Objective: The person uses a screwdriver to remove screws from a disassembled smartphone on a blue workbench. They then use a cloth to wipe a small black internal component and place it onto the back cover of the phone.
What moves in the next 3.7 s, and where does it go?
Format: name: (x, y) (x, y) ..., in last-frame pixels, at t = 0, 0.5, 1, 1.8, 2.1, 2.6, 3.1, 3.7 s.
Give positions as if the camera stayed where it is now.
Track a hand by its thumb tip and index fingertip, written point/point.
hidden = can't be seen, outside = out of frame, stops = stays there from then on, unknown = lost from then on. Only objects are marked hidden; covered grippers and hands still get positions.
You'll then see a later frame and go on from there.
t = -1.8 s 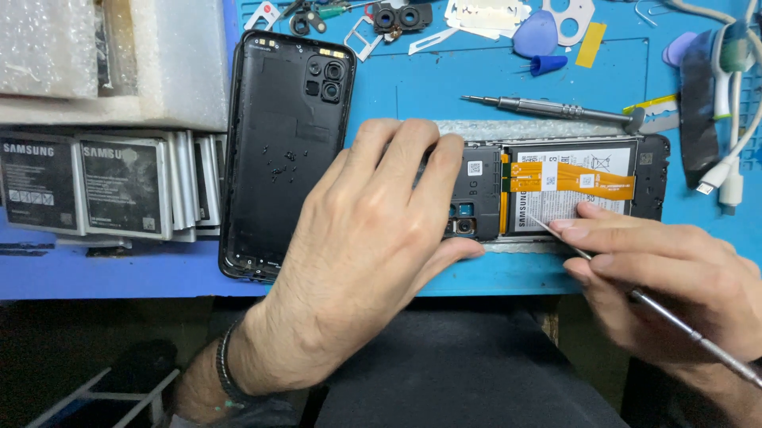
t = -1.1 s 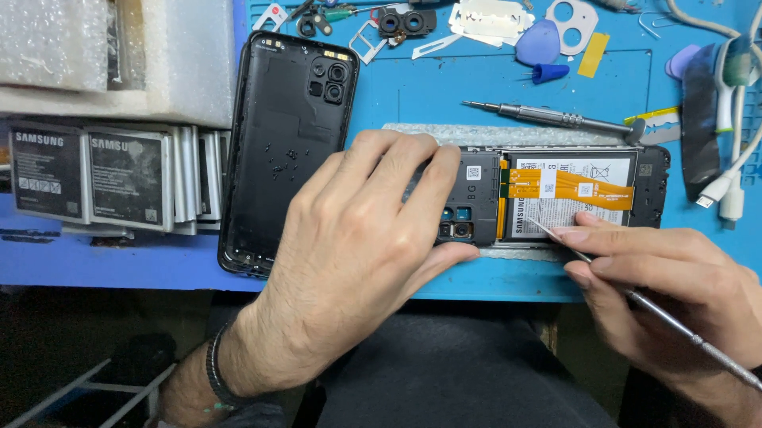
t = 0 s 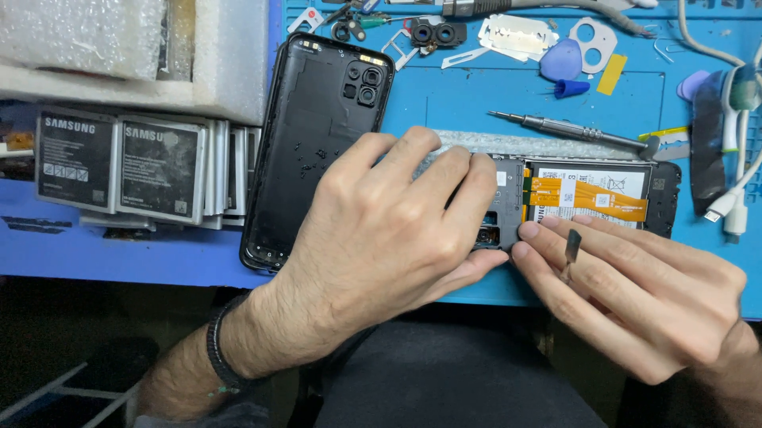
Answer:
metal pry tool: (569, 259) (560, 250) (570, 252) (661, 152) (647, 151) (631, 173) (591, 82) (633, 128)
left hand: (505, 254)/(463, 176) (493, 266)/(443, 168) (494, 266)/(459, 166) (480, 267)/(445, 175) (488, 264)/(434, 178) (495, 254)/(446, 170) (480, 220)/(446, 177) (486, 262)/(446, 165)
right hand: (544, 267)/(522, 248) (544, 266)/(521, 246) (537, 271)/(527, 257) (658, 157)/(605, 156) (604, 150)/(578, 165) (566, 166)/(557, 174) (537, 110)/(557, 99) (574, 134)/(542, 164)

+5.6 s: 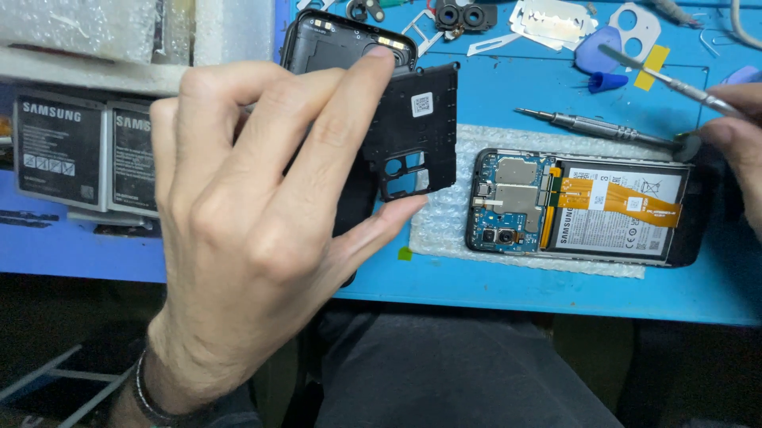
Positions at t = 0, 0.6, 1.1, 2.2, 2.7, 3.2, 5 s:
metal pry tool: (688, 92) (662, 97) stops
small black motherboard cover: (411, 131) (510, 164) (638, 193) stops
ragged grey cloth: hidden hidden hidden hidden hidden (727, 422) outside
left hand: (443, 183)/(378, 53) (506, 200)/(504, 86) (544, 208)/(580, 131) (593, 322)/(612, 294) outside outside/(724, 418) outside
right hand: (702, 125)/(696, 92) (645, 165)/(635, 102) (686, 215)/(736, 186) unknown

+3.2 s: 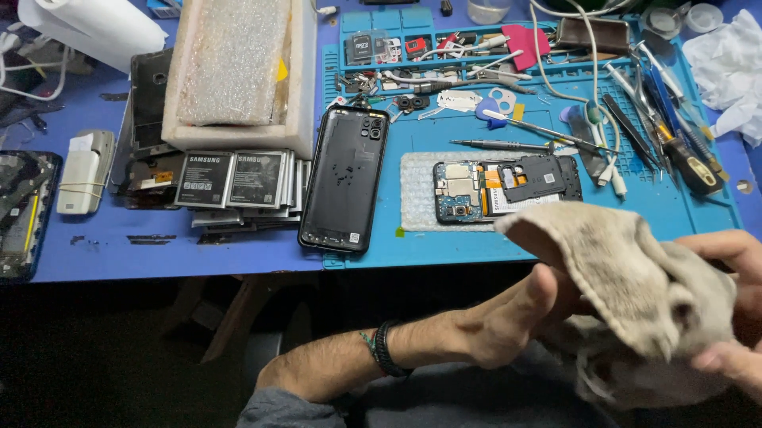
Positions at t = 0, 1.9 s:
ragged grey cloth: (631, 303) (583, 310)
left hand: (544, 314)/(623, 295) (605, 375)/(579, 365)

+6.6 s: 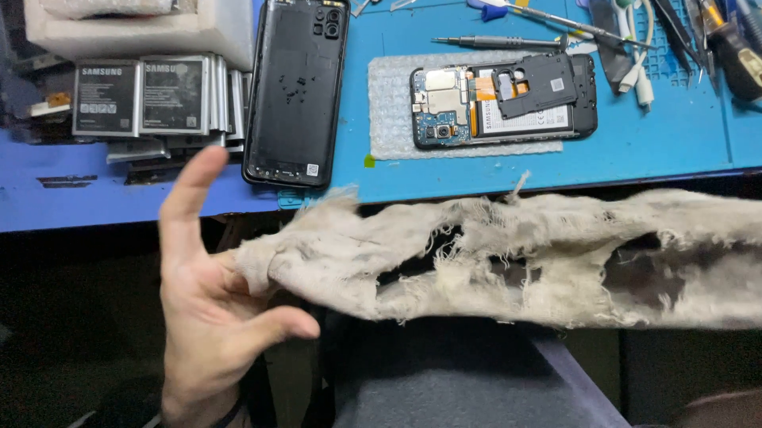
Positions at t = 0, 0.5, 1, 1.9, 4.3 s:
ragged grey cloth: (512, 262) (474, 199) (536, 246) (496, 256) (348, 272)
left hand: (312, 324)/(208, 161) (262, 177)/(242, 169) (329, 163)/(334, 167) (357, 154)/(479, 162) (333, 195)/(354, 219)

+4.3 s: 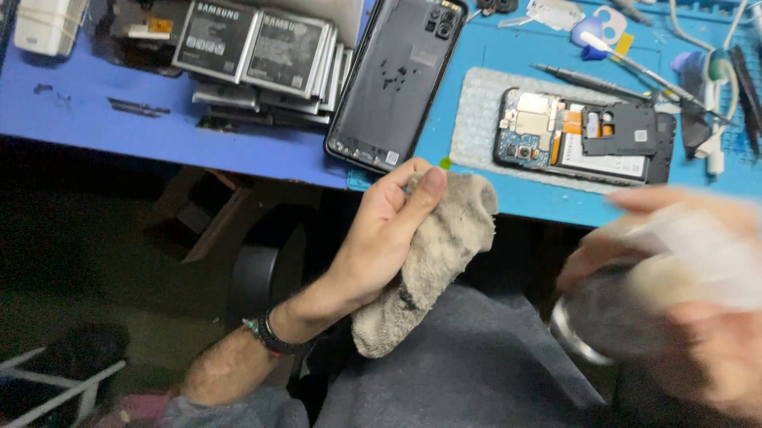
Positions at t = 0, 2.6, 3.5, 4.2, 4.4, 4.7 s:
small black motherboard cover: (619, 130) (619, 130) (619, 130) (639, 122) (636, 127) (678, 128)
ragged grey cloth: (429, 256) (481, 213) (670, 282) (705, 239) (708, 233) (730, 228)
left hand: (438, 177)/(444, 205) (499, 154)/(479, 191) (641, 263)/(620, 269) (653, 148)/(653, 71) (651, 155)/(651, 84) (715, 120)/(710, 58)
right hand: (656, 268)/(624, 193) (692, 3)/outside (728, 264)/(650, 254) outside/(742, 183) (754, 191)/(746, 189) (752, 199)/(748, 181)

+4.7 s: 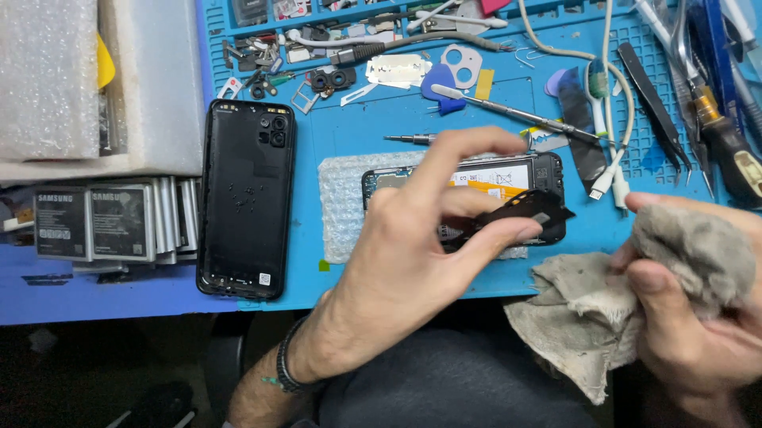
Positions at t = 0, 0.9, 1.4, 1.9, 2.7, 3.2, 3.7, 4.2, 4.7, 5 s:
small black motherboard cover: (518, 216) (415, 262) (423, 251) (422, 258) (440, 250) (447, 219) (425, 202) (414, 186) (420, 174) (435, 210)
ragged grey cloth: (631, 291) (447, 261) (443, 243) (441, 240) (503, 253) (497, 237) (506, 240) (499, 236) (509, 225) (531, 190)
left hand: (533, 223)/(510, 153) (418, 262)/(421, 245) (428, 249)/(426, 238) (414, 244)/(416, 213) (450, 253)/(445, 212) (433, 214)/(437, 189) (415, 204)/(421, 176) (394, 189)/(411, 159) (397, 200)/(385, 191) (440, 229)/(426, 189)
right hand: (644, 262)/(652, 225) (452, 283)/(421, 235) (440, 264)/(424, 221) (445, 272)/(425, 222) (484, 278)/(474, 215) (476, 257)/(472, 213) (463, 271)/(454, 225) (445, 265)/(438, 223) (482, 228)/(472, 200) (521, 200)/(483, 164)

